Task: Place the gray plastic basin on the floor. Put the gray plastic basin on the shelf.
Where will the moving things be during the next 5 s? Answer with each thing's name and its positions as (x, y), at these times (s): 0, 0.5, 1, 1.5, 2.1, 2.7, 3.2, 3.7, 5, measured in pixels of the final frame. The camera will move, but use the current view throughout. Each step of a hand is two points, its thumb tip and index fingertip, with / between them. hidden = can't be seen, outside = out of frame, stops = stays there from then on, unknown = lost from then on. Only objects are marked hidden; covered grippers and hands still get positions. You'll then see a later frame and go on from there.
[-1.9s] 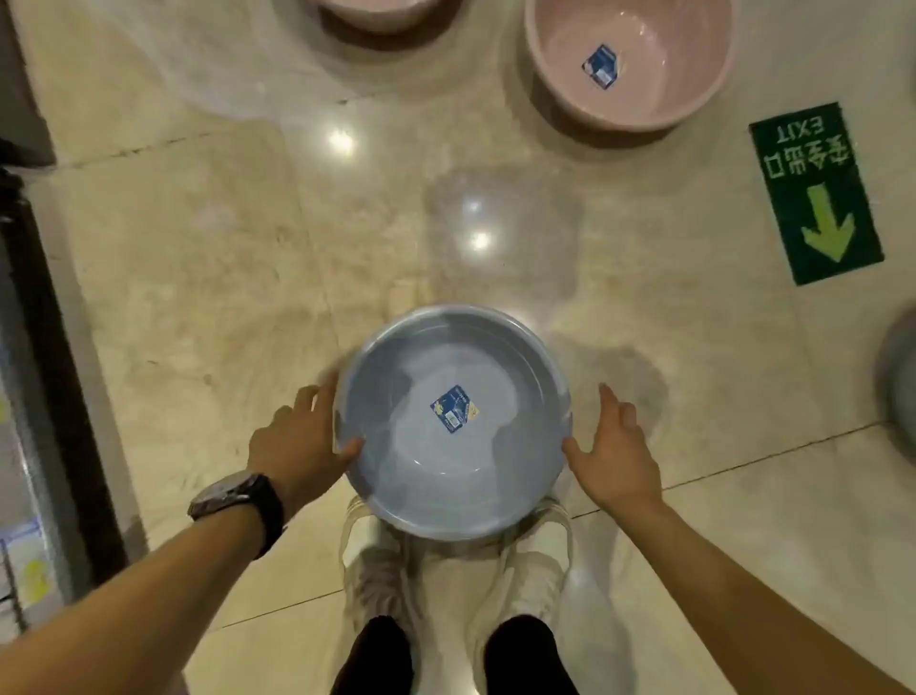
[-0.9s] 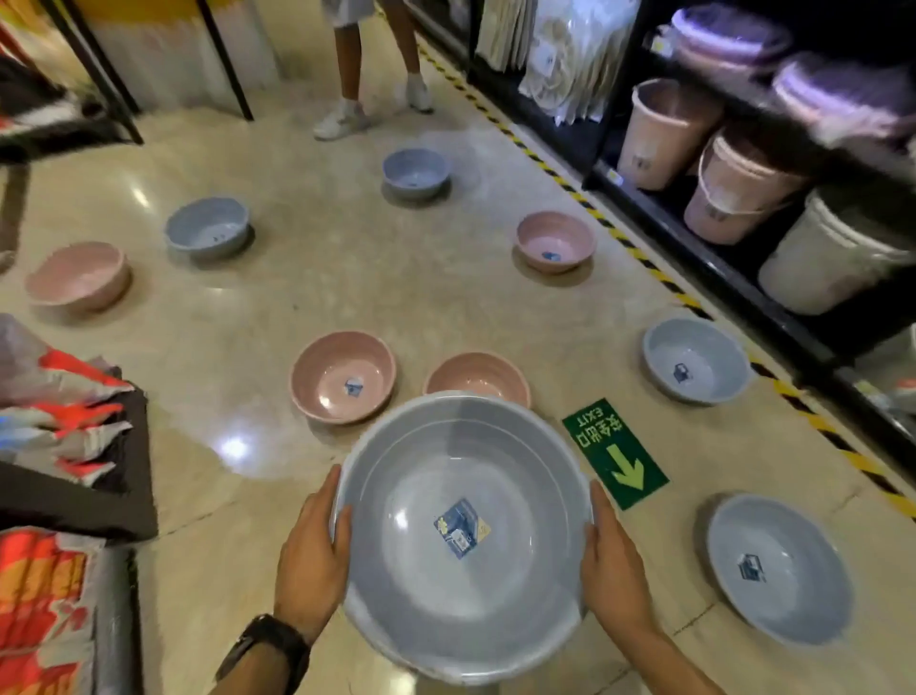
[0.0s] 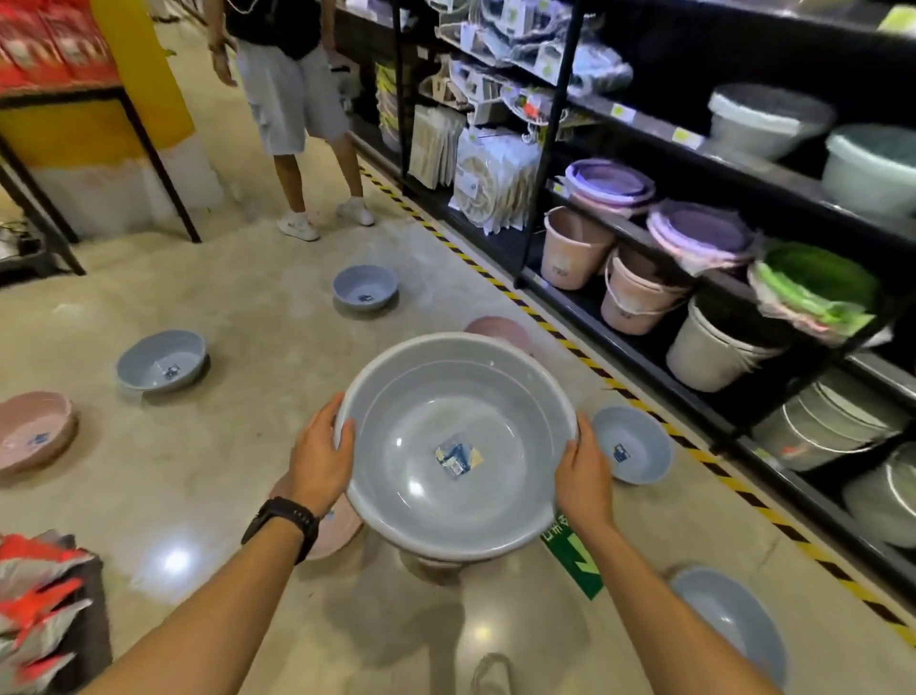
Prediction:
gray plastic basin: (457, 446) (471, 403) (449, 482) (447, 507) (465, 505) stops
left hand: (353, 416)/(355, 392) (401, 389)/(400, 380) (406, 475)/(403, 462) (406, 505)/(399, 492) (420, 493)/(418, 466) (525, 383)/(539, 336) (690, 438)/(723, 378) (870, 563)/(915, 501) (713, 587)/(721, 562)
right hand: (566, 434)/(562, 410) (545, 398)/(544, 382) (500, 490)/(502, 475) (491, 515)/(494, 500) (493, 504)/(507, 478) (575, 415)/(613, 379) (836, 573)/outside outside outside

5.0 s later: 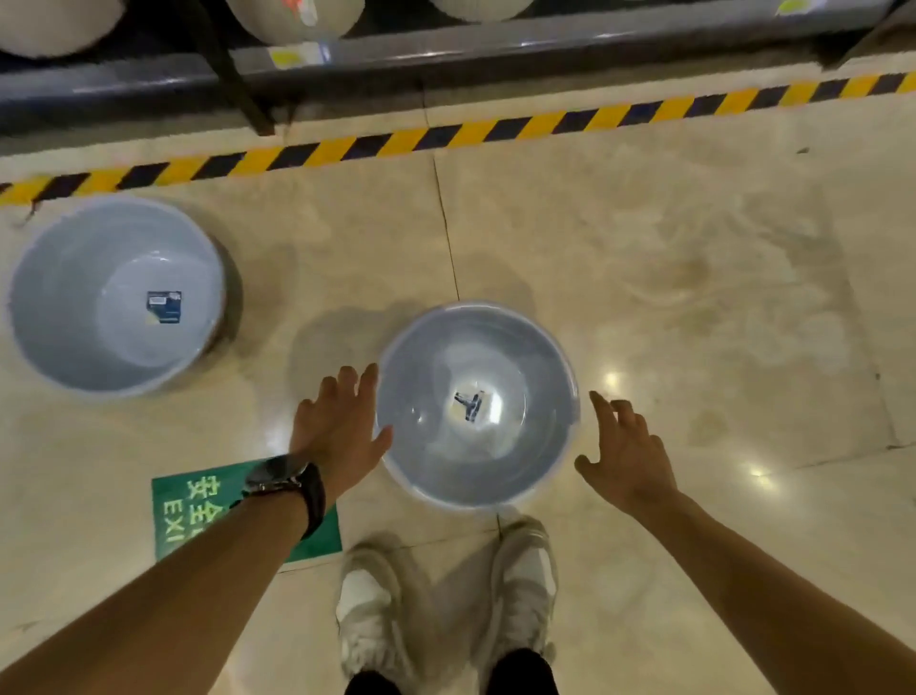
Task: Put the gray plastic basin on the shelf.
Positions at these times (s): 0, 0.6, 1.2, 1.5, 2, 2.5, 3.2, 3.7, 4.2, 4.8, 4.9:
gray plastic basin: (477, 406) (477, 403) (447, 238) hidden hidden hidden hidden outside outside outside outside
left hand: (393, 422)/(370, 360) (387, 439)/(371, 381) outside unknown
right hand: (574, 453)/(597, 392) (552, 432)/(572, 388) (913, 129)/(885, 95) unknown

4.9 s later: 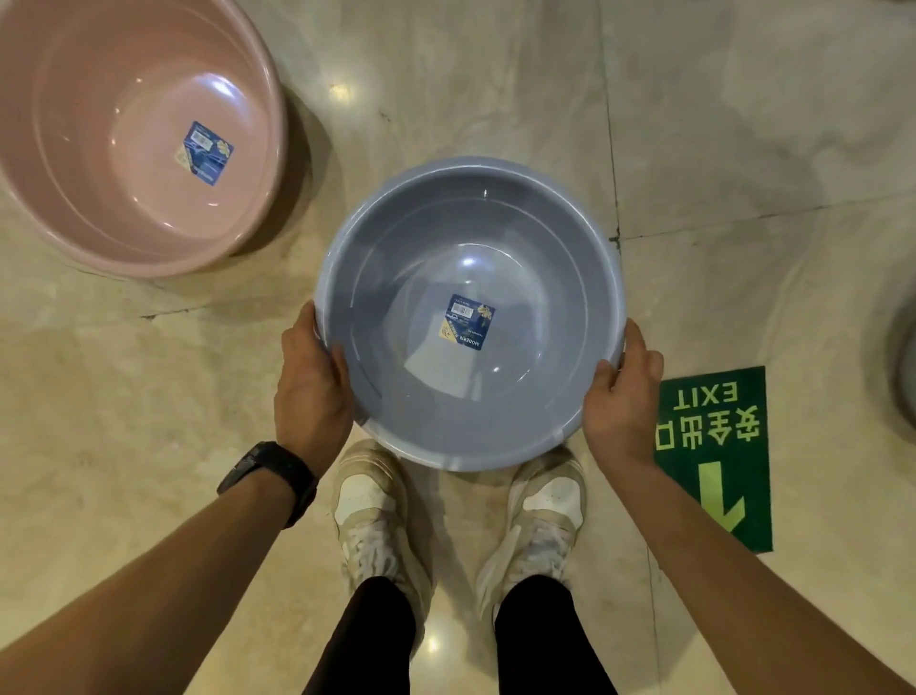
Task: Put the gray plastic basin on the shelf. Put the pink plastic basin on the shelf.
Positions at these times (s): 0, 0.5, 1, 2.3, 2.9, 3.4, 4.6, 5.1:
gray plastic basin: (469, 315) (508, 300) stops
gray plastic basin: (907, 375) (907, 375) (907, 375) (907, 375) (907, 375) (907, 375) outside hidden
left hand: (347, 336)/(319, 299) (369, 332)/(312, 236) unknown
right hand: (606, 359)/(625, 317) (645, 353)/(745, 245) unknown

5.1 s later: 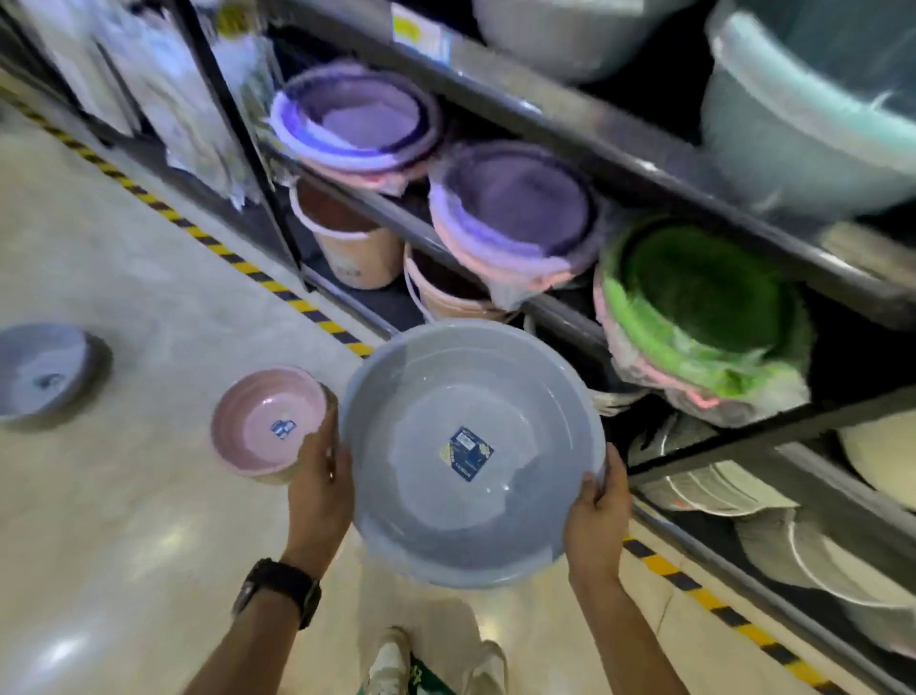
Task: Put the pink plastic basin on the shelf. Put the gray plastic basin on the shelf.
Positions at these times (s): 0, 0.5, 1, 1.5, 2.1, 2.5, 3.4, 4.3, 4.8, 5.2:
gray plastic basin: (471, 453) (302, 448) outside hidden outside outside outside stops
left hand: (353, 432)/(348, 401) outside unknown
right hand: (591, 471)/(605, 440) (547, 370)/(531, 321) (14, 580)/outside unknown

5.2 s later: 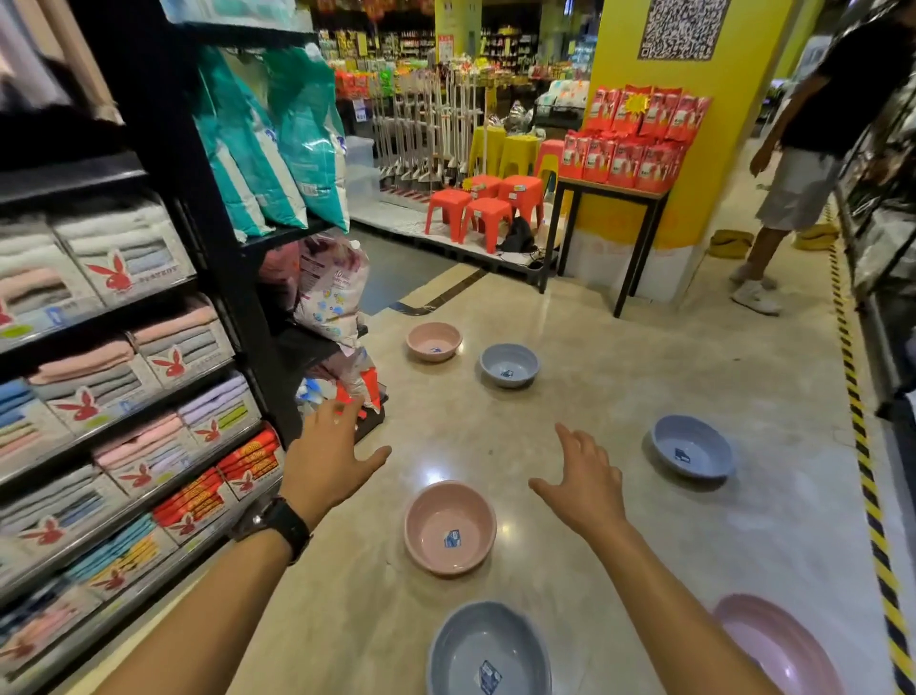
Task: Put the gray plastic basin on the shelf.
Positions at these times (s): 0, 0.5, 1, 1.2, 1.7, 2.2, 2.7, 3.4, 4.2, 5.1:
pink plastic basin: (449, 527) (449, 527) (449, 527) (449, 527) (449, 527) (449, 527) (449, 527) (449, 520) (484, 469) (548, 426)
left hand: (391, 444)/(361, 394) (335, 432)/(305, 381) (253, 428)/(244, 380) (284, 403)/(279, 361) (353, 336)/(353, 302) (421, 337)/(435, 315) (438, 399)/(455, 382) (428, 489)/(437, 471) (475, 436)/(484, 432) (588, 411)/(609, 413)
right hand: (530, 474)/(563, 421) (469, 474)/(504, 422) (397, 477)/(441, 437) (402, 465)/(445, 434) (439, 407)/(478, 391) (466, 397)/(508, 394) (456, 450)/(492, 454) (450, 554)/(476, 559) (507, 527)/(523, 531) (521, 542)/(543, 562)

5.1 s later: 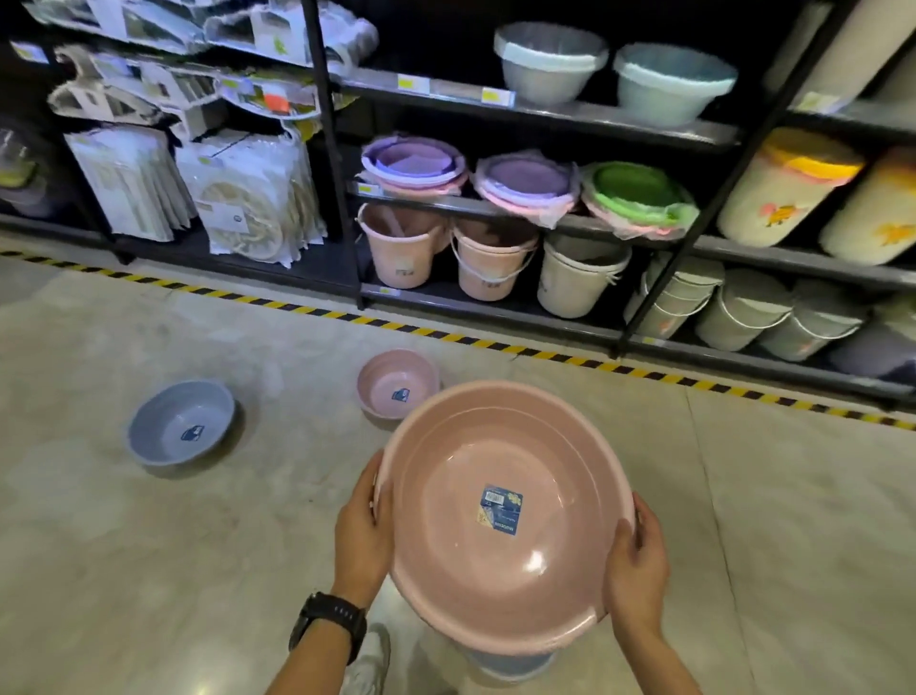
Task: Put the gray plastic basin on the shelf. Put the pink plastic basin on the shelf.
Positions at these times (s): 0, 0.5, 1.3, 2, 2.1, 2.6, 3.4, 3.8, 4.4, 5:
pink plastic basin: (504, 517) (494, 538) (508, 593) (510, 590) (507, 570) stops
left hand: (391, 480)/(385, 449) (442, 486)/(446, 470) (471, 553)/(476, 539) (463, 561)/(476, 536) (466, 557)/(477, 535) (480, 503)/(490, 468) (422, 352)/(431, 280) (389, 338)/(389, 265) (273, 287)/(253, 225) (267, 256)/(266, 214)
right hand: (624, 524)/(628, 493) (568, 606)/(580, 596) (551, 670)/(561, 662) (523, 655)/(543, 657) (531, 653)/(557, 654) (591, 608)/(645, 592) (526, 410)/(584, 345) (484, 383)/(530, 314) (380, 330)/(415, 272) (350, 296)/(389, 263)

